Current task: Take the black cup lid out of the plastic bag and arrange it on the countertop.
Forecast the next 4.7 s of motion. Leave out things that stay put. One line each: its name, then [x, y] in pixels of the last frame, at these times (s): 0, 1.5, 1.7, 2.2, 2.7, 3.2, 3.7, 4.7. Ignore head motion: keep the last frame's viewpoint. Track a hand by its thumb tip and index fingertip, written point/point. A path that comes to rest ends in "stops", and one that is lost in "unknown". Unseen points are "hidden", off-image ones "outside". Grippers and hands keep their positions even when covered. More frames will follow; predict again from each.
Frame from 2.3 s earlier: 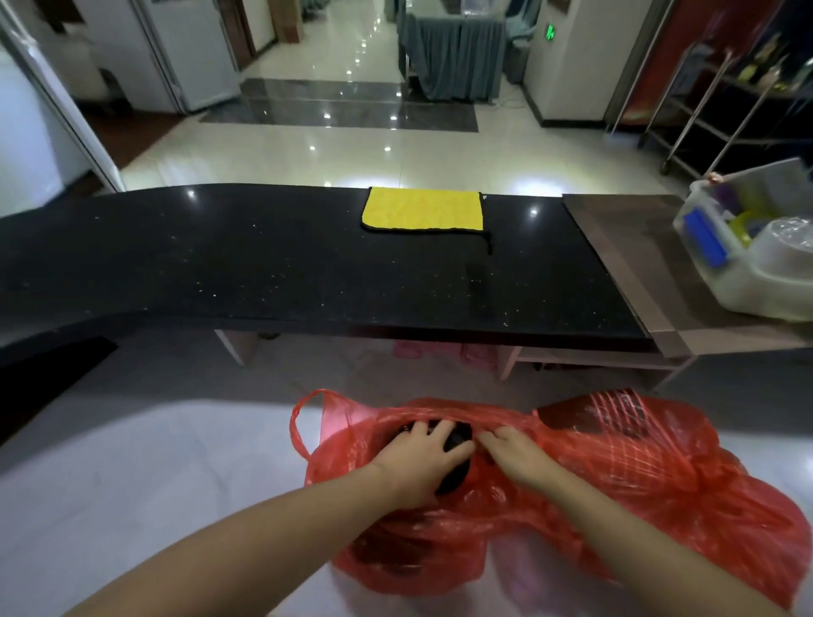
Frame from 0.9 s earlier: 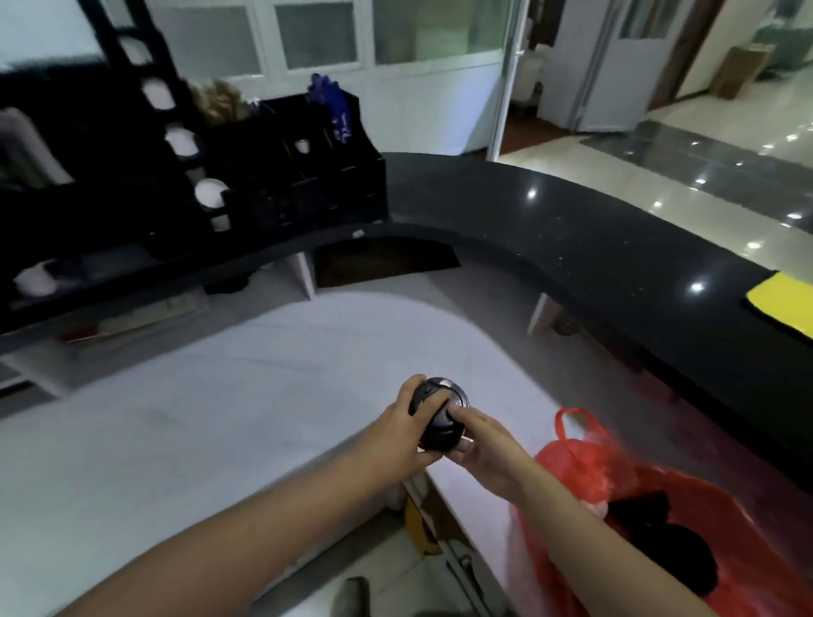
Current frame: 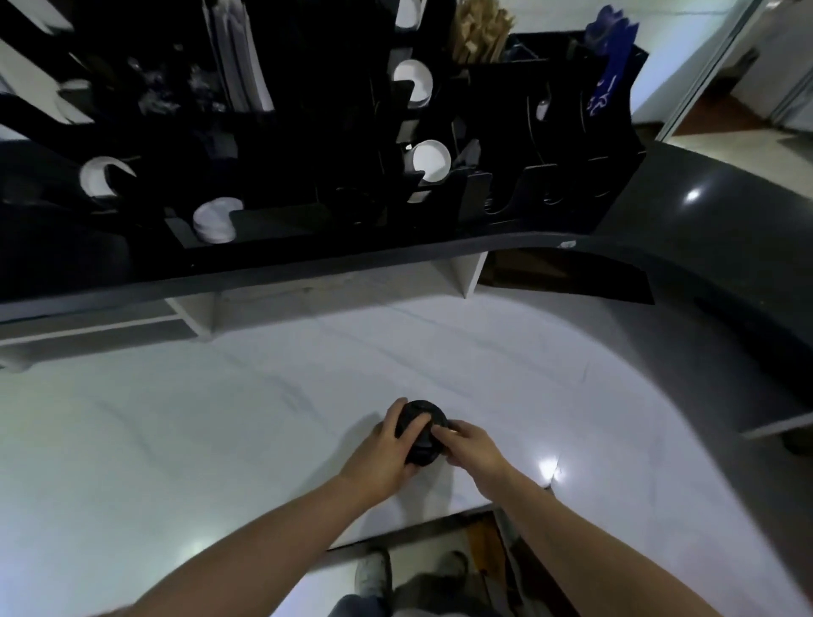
stack of black cup lids: hidden outside outside outside outside outside outside [328, 514]
left hand: [415, 463]/[423, 412] outside outside outside outside outside outside [310, 488]/[318, 488]
right hand: [433, 427]/[432, 428] outside outside outside outside outside outside [312, 553]/[328, 472]

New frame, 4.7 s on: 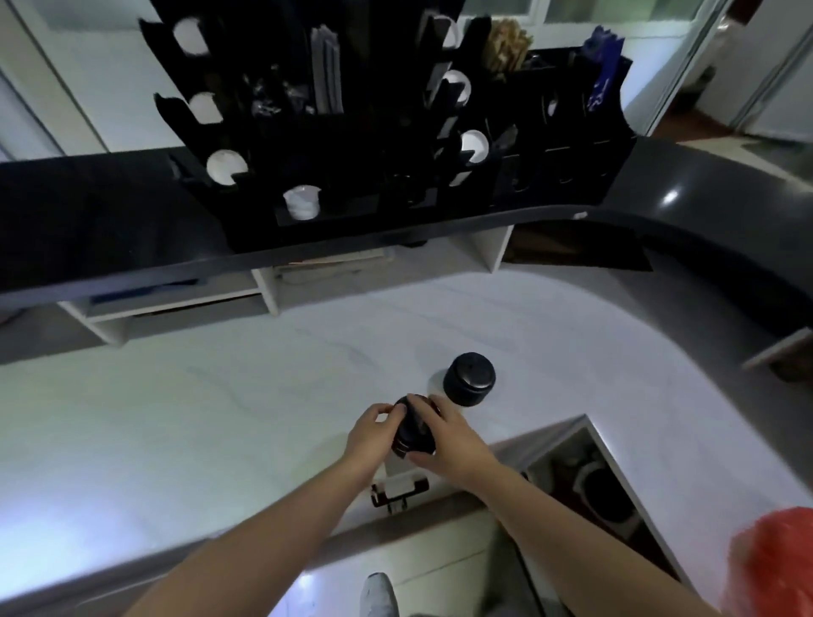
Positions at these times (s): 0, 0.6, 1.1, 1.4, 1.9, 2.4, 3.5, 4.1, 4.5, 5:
stack of black cup lids: [414, 427] [403, 383] [425, 384] [442, 381] stops
open red plastic bag: [775, 566] [775, 566] [775, 566] [775, 566] [775, 566] [775, 566] outside outside outside outside
left hand: [402, 401]/[401, 410] [381, 403]/[401, 378] [410, 394]/[411, 372] [429, 388]/[423, 368] [572, 414]/[582, 393] outside outside outside outside outside
right hand: [407, 453]/[412, 393] [402, 404]/[403, 360] [437, 399]/[445, 352] [470, 400]/[478, 352] [617, 430]/[631, 398] outside outside outside outside outside

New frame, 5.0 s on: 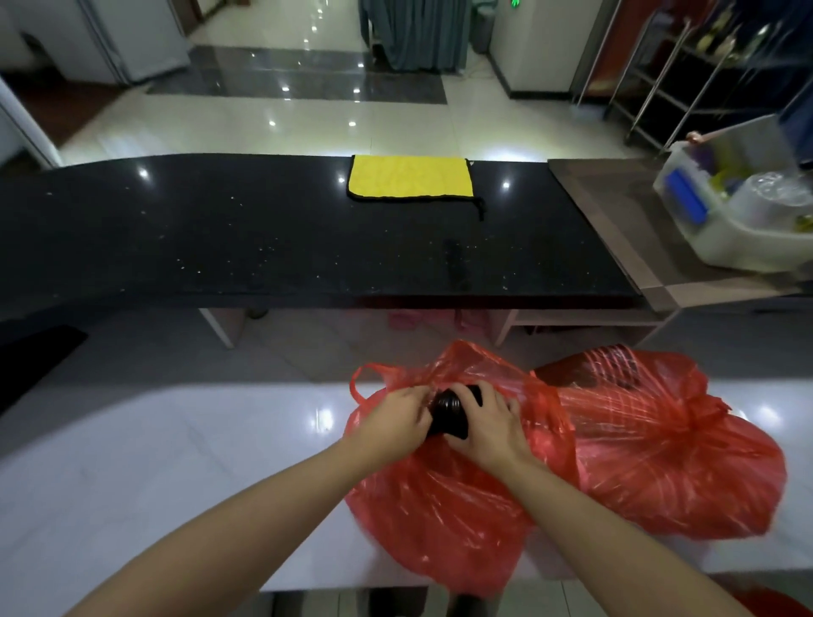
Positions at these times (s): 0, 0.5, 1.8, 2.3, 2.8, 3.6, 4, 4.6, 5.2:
stack of black cup lids: [455, 411] [454, 400] outside outside outside outside outside outside outside
left hand: [423, 405]/[431, 402] [463, 408]/[444, 373] outside outside outside outside outside outside [421, 581]/[426, 538]
right hand: [447, 436]/[453, 386] [445, 435]/[466, 368] outside outside outside outside outside outside [470, 537]/[467, 496]

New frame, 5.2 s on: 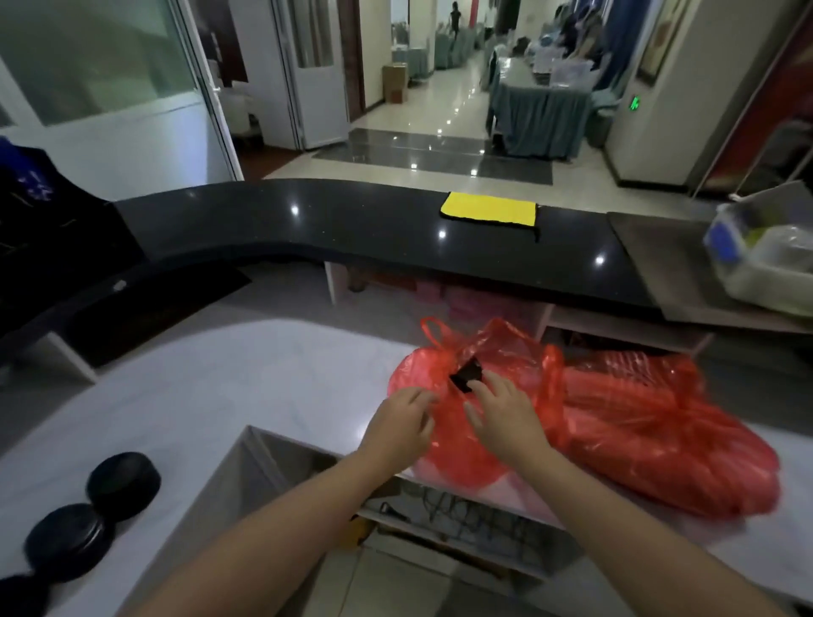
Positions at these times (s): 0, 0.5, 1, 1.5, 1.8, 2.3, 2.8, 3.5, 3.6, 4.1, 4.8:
stack of black cup lids: [466, 375] [466, 375] [466, 375] [466, 375] [455, 369] [449, 367] [471, 353] [386, 354] [356, 371] [103, 524] outside
open red plastic bag: [473, 407] [473, 407] [465, 401] [466, 401] [466, 390] stops
left hand: [427, 414]/[436, 396] [465, 363]/[465, 354] [445, 347]/[445, 342] [445, 352]/[450, 344] [439, 327]/[435, 330] [433, 331]/[429, 334] [443, 329]/[438, 333] [346, 365]/[347, 361] [314, 391]/[316, 385] [31, 616]/[52, 567] outside
right hand: [467, 410]/[473, 391] [488, 399]/[485, 386] [490, 400]/[497, 392] [476, 381]/[478, 367] [455, 380]/[459, 345] [446, 377]/[449, 346] [459, 368]/[471, 334] [383, 384]/[378, 336] [356, 404]/[346, 353] [133, 553]/[90, 497] outside

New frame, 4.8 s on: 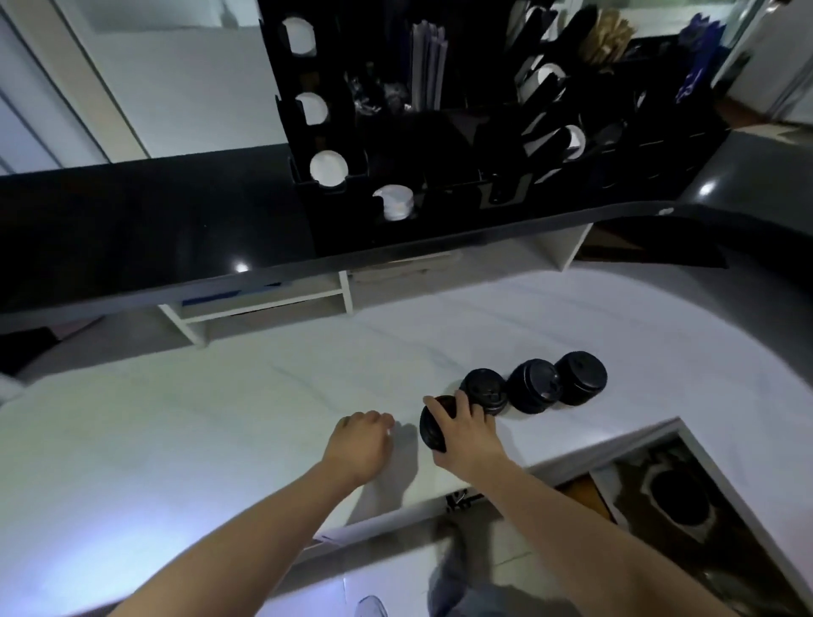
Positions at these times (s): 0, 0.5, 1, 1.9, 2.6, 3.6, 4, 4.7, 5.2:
stack of black cup lids: [443, 424] [430, 406] [431, 402] stops
left hand: [383, 429]/[387, 426] [389, 420]/[386, 410] [406, 415]/[411, 412] outside outside outside outside outside outside
right hand: [437, 451]/[430, 397] [426, 430]/[422, 382] [448, 409]/[452, 394] outside outside outside outside outside outside

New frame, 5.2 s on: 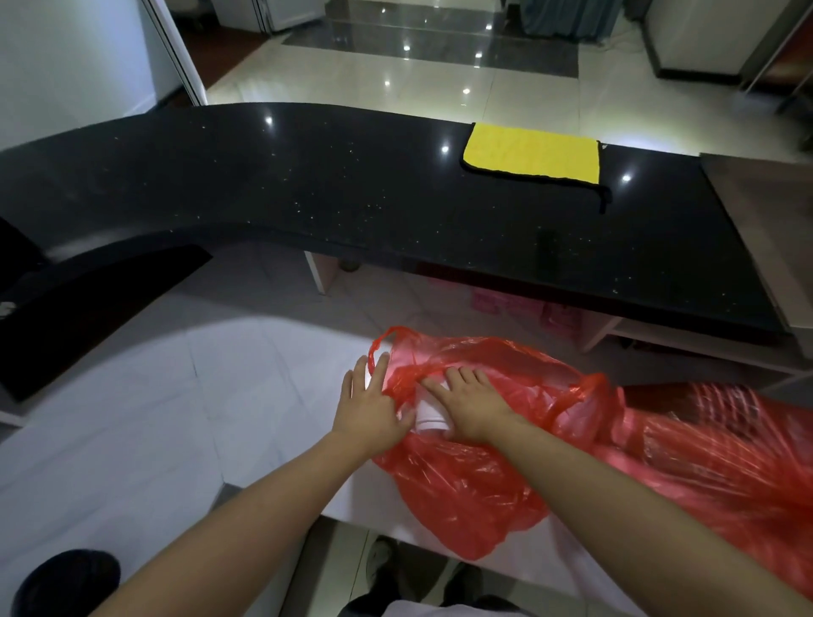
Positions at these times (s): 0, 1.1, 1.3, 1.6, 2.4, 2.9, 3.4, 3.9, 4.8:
tall stack of white cup lids: [433, 407] [496, 412] [507, 415] [516, 417] [503, 385] [296, 550] outside outside outside
short stack of white cup lids: hidden hidden hidden hidden [431, 380] [206, 599] outside outside outside
open red plastic bag: [480, 435] [496, 443] [494, 443] [485, 447] [485, 447] [485, 447] [485, 447] hidden hidden
left hand: [410, 401]/[396, 406] [444, 421]/[453, 415] [446, 423]/[454, 413] [449, 415]/[465, 398] [444, 411]/[448, 359] [254, 607]/[212, 550] outside outside outside
right hand: [429, 433]/[424, 375] [486, 438]/[492, 377] [490, 437]/[503, 377] [506, 447]/[510, 381] [490, 417]/[503, 343] [314, 566]/[281, 487] outside outside outside

